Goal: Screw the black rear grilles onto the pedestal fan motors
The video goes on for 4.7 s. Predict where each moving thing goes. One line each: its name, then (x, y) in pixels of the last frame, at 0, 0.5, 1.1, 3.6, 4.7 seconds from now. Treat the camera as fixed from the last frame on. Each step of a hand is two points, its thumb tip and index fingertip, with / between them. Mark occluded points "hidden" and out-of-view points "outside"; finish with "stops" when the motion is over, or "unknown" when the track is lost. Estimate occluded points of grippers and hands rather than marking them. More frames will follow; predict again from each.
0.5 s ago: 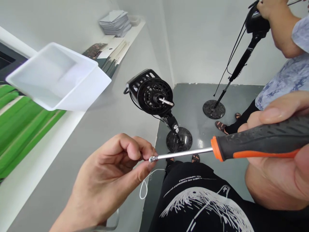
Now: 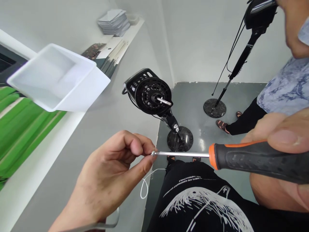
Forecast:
orange and black screwdriver: hidden hidden (232, 127) (205, 106) (210, 102)
small silver screw: (153, 153) (155, 152) (155, 147) (169, 93) (169, 96)
left hand: (154, 155)/(134, 159) (155, 152)/(136, 158) (154, 146)/(139, 153) (142, 93)/(138, 94) (145, 97)/(139, 98)

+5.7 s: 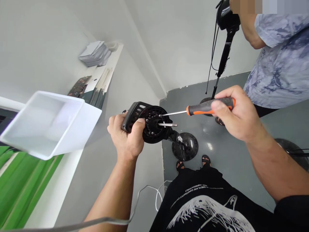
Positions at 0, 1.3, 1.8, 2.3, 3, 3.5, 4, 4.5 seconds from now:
right hand: (210, 107)/(217, 102) (209, 115)/(217, 94) (212, 110)/(218, 101) (214, 107)/(219, 104) (210, 114)/(217, 100) (213, 109)/(220, 99) (213, 109)/(218, 104) (209, 116)/(216, 100)

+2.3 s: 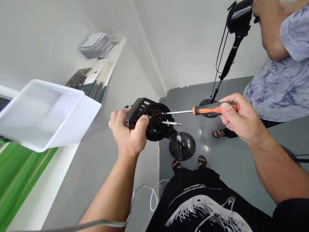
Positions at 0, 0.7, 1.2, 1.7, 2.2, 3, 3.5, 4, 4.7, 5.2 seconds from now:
orange and black screwdriver: (204, 110) (203, 114) (204, 111) (204, 112) (204, 113) (204, 111) (203, 111) (203, 110) (201, 115) (201, 112)
left hand: (143, 118)/(135, 118) (138, 115)/(136, 117) unknown
right hand: (219, 109)/(222, 107) (214, 115)/(220, 103) (217, 111)/(224, 102) (218, 111)/(221, 106) (213, 118)/(220, 102) (213, 116)/(219, 101) (215, 110)/(219, 103) (216, 106)/(222, 102) (215, 126)/(217, 106) (214, 106)/(217, 102)

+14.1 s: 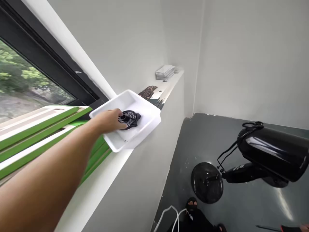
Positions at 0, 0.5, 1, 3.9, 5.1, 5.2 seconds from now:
orange and black screwdriver: hidden hidden (241, 206) (281, 174) (289, 177) (295, 176)
black pedestal fan: (253, 168) (253, 168) (253, 168) (233, 155) (243, 156) (244, 156)
black round plastic grille: hidden hidden (195, 180) (264, 145) (271, 148) (273, 149)

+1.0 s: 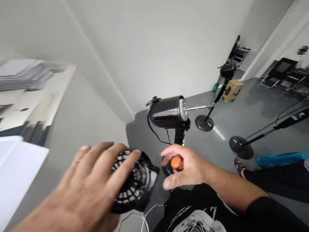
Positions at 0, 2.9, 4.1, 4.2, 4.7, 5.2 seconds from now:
orange and black screwdriver: (177, 164) (195, 124) (199, 122) (202, 120) (200, 125) (203, 124)
black pedestal fan: (178, 131) (171, 130) (177, 127) (177, 126) (177, 127) (179, 129)
black round plastic grille: (132, 180) (180, 111) (186, 110) (187, 110) (188, 111) (190, 111)
left hand: (104, 195)/(135, 150) (153, 106)/(148, 99) (163, 104)/(155, 99) (164, 104)/(154, 98) (165, 104)/(157, 99) (171, 106)/(159, 103)
right hand: (162, 190)/(162, 157) (182, 133)/(181, 109) (189, 130)/(188, 115) (191, 130)/(190, 115) (186, 132)/(191, 116) (192, 135)/(193, 120)

